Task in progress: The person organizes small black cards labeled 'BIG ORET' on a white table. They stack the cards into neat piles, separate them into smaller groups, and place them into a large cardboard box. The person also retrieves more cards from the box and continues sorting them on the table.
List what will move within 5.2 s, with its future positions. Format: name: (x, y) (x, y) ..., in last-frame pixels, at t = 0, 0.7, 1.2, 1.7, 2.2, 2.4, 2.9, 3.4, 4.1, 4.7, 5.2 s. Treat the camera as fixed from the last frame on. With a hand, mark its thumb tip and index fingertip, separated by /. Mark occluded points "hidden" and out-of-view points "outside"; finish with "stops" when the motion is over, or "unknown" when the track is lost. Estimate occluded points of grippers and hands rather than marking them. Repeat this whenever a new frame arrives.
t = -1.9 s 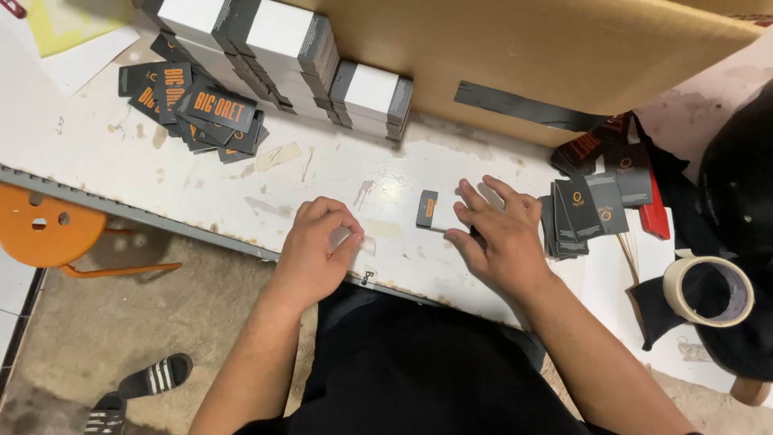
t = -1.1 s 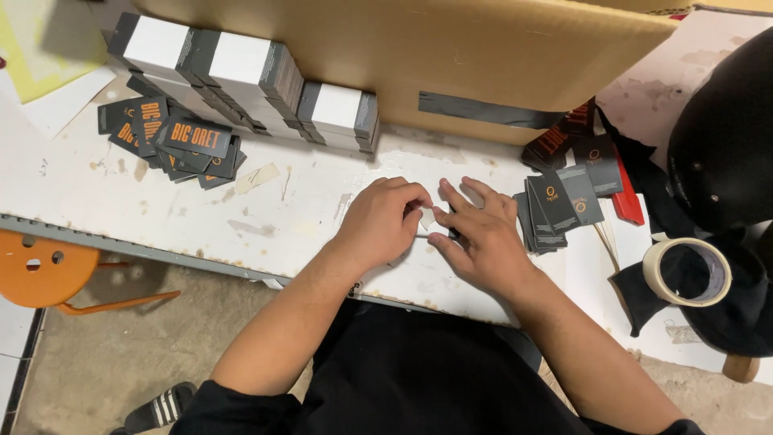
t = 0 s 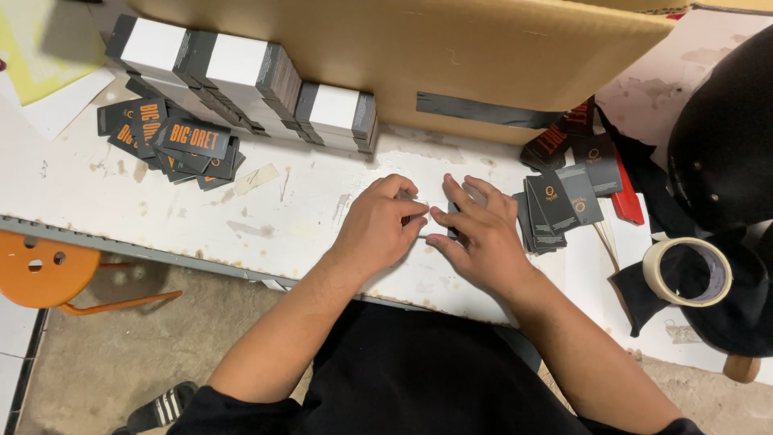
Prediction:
bundle of black cards with white paper band: (428, 222) (429, 223) (424, 221) (425, 220) (428, 219) (430, 220) (430, 208) (435, 235) (440, 249) (439, 254) (444, 256)
left hand: (420, 217)/(424, 211) (417, 219)/(419, 210) (417, 220)/(421, 205) (419, 234)/(422, 190) (418, 238)/(420, 213) (416, 241)/(420, 213) (429, 209)/(409, 176) (439, 243)/(415, 187) (453, 232)/(435, 185) (446, 224)/(428, 182) (450, 257)/(434, 201)
right hand: (428, 236)/(435, 214) (430, 237)/(435, 215) (429, 234)/(430, 220) (427, 235)/(430, 221) (435, 245)/(434, 207) (439, 240)/(438, 200) (423, 243)/(445, 187) (416, 287)/(461, 175) (413, 285)/(455, 202) (413, 288)/(467, 200) (413, 298)/(471, 213)

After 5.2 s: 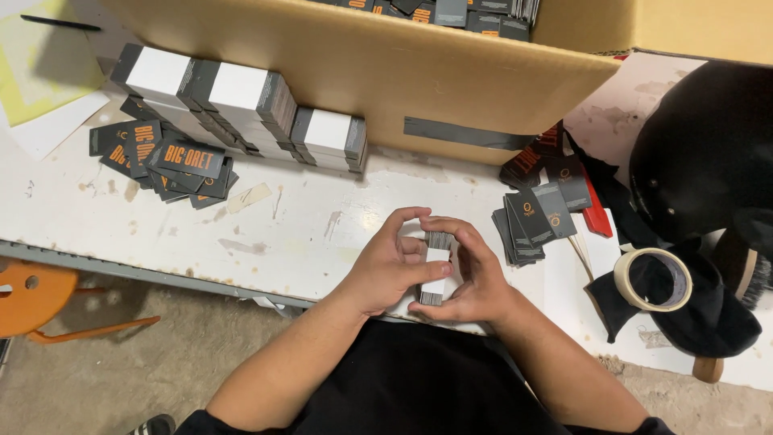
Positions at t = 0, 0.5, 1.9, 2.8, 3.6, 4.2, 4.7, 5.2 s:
bundle of black cards with white paper band: (435, 268) (432, 266) (396, 249) (376, 235) (336, 148) (323, 126) (342, 139) (347, 180)
small piece of masking tape: hidden hidden hidden (380, 231) (332, 141) (317, 118) hidden hidden
left hand: (440, 269)/(423, 218) (437, 259)/(421, 218) (404, 254)/(406, 205) (345, 214)/(366, 193) (322, 207)/(303, 172) (315, 178)/(295, 145) (302, 182)/(266, 145) (334, 197)/(324, 161)
right hand: (407, 308)/(460, 225) (404, 308)/(437, 222) (408, 237)/(405, 239) (393, 239)/(394, 218) (354, 176)/(358, 151) (337, 157)/(341, 128) (359, 159)/(374, 136) (381, 171)/(377, 167)

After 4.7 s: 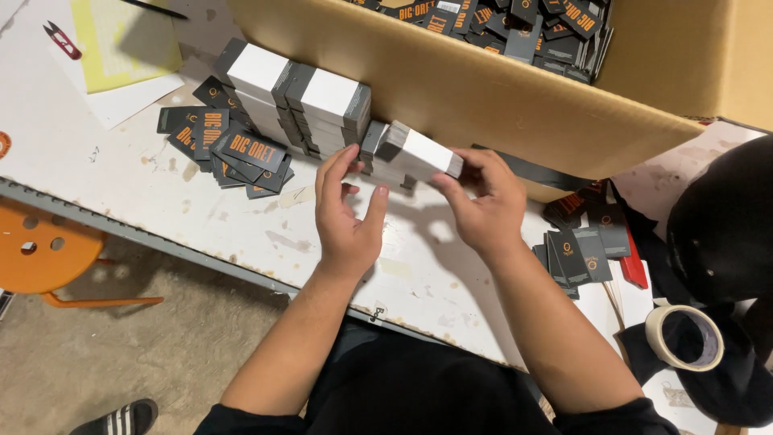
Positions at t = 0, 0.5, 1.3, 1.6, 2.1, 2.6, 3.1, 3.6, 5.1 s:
bundle of black cards with white paper band: (419, 153) (416, 192) (401, 140) (398, 137) stops
loose stack of black cards: (562, 261) (562, 261) (562, 261) (562, 261) (562, 261) (562, 261) (564, 249) (565, 261) (475, 241)
left hand: (380, 188)/(355, 148) (410, 207)/(403, 171) (373, 173)/(363, 163) (374, 163)/(371, 155) (379, 161)/(372, 160) (382, 161)/(375, 161) (402, 226)/(397, 216) (414, 225)/(413, 220) (483, 253)/(492, 218)
right hand: (437, 174)/(454, 155) (455, 189)/(446, 184) (419, 164)/(431, 148) (413, 162)/(425, 146) (414, 172)/(439, 161) (414, 171)/(432, 163) (548, 234)/(562, 225) (541, 289)/(580, 257) (495, 248)/(506, 231)

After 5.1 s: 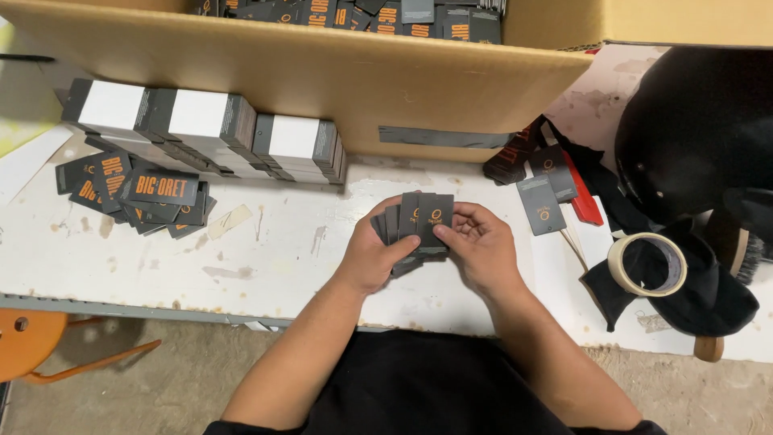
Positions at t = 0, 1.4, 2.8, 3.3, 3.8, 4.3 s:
loose stack of black cards: (414, 226) (402, 226) (429, 232) (408, 235) (398, 252) (417, 257)
left hand: (418, 241)/(418, 201) (390, 229)/(400, 197) (405, 222)/(420, 200) (404, 237)/(404, 187) (389, 225)/(415, 192) (411, 233)/(426, 204)
right hand: (432, 230)/(441, 208) (502, 211)/(526, 183) (448, 225)/(453, 212) (409, 244)/(420, 219) (402, 320)/(417, 205) (398, 298)/(436, 196)

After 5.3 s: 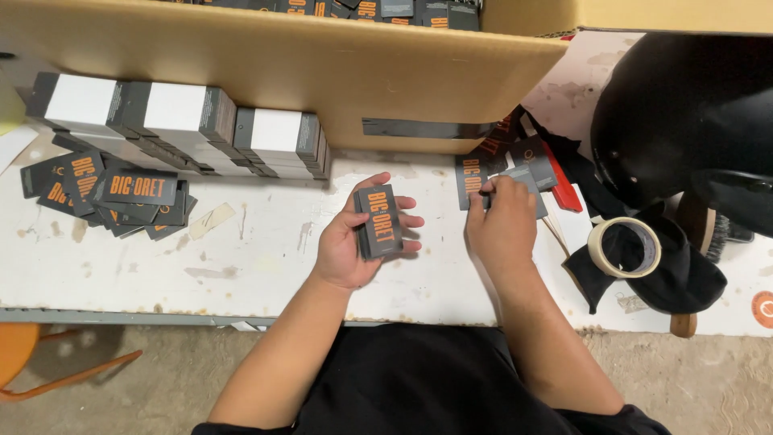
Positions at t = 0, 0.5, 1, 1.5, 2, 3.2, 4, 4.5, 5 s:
loose stack of black cards: (378, 221) (371, 217) (382, 219) (385, 222) (375, 218) (395, 232) (390, 225) (394, 227) (413, 222)
single black BIG ORET card: (471, 181) (417, 207) (387, 215) (395, 218) hidden hidden hidden hidden hidden
single black BIG ORET card: (522, 184) (522, 184) (522, 184) (525, 184) (425, 222) (401, 231) hidden hidden hidden
single black BIG ORET card: (533, 164) (533, 164) (533, 164) (533, 164) (533, 164) (533, 161) (423, 227) hidden hidden
left hand: (369, 213)/(387, 175) (351, 199)/(376, 179) (394, 217)/(390, 182) (399, 220)/(397, 184) (406, 228)/(389, 189) (412, 237)/(413, 201) (411, 242)/(405, 189) (404, 220)/(397, 190) (416, 227)/(404, 200)
right hand: (473, 199)/(488, 194) (424, 232)/(438, 218) (466, 206)/(474, 197) (513, 211)/(534, 181) (420, 238)/(440, 222) (527, 189)/(554, 166) (434, 253)/(425, 261) (396, 274)/(414, 244) (426, 241)/(425, 219)

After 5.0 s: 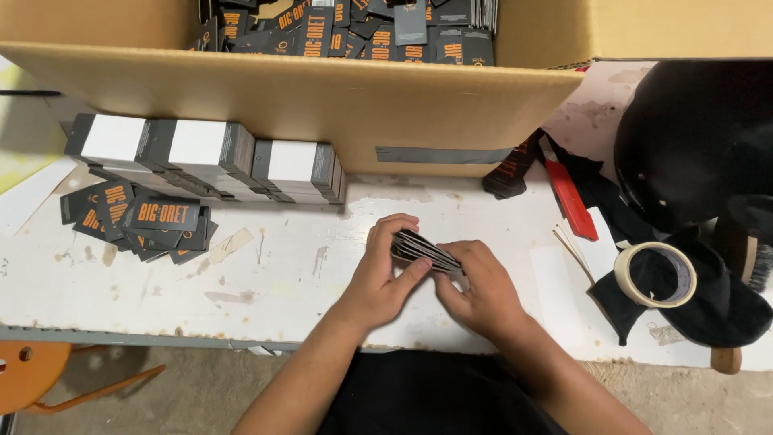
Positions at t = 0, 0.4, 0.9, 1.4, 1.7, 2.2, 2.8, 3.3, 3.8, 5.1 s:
loose stack of black cards: (425, 253) (423, 254) (428, 254) (432, 265) (427, 258) (425, 254) (412, 269) (412, 288) (425, 230) (417, 256)
left hand: (428, 259)/(416, 231) (428, 271)/(422, 227) (413, 260)/(420, 239) (430, 275)/(424, 255) (425, 262)/(423, 256) (425, 246)/(421, 249) (400, 216)/(399, 248) (406, 225)/(401, 264) (420, 221)/(415, 198) (411, 229)/(408, 229)
right hand: (439, 271)/(438, 249) (438, 267)/(433, 241) (439, 269)/(442, 244) (440, 272)/(444, 256) (434, 270)/(440, 255) (430, 266)/(445, 252) (408, 294)/(423, 255) (404, 303)/(403, 285) (424, 261)/(444, 241) (413, 270)/(427, 251)

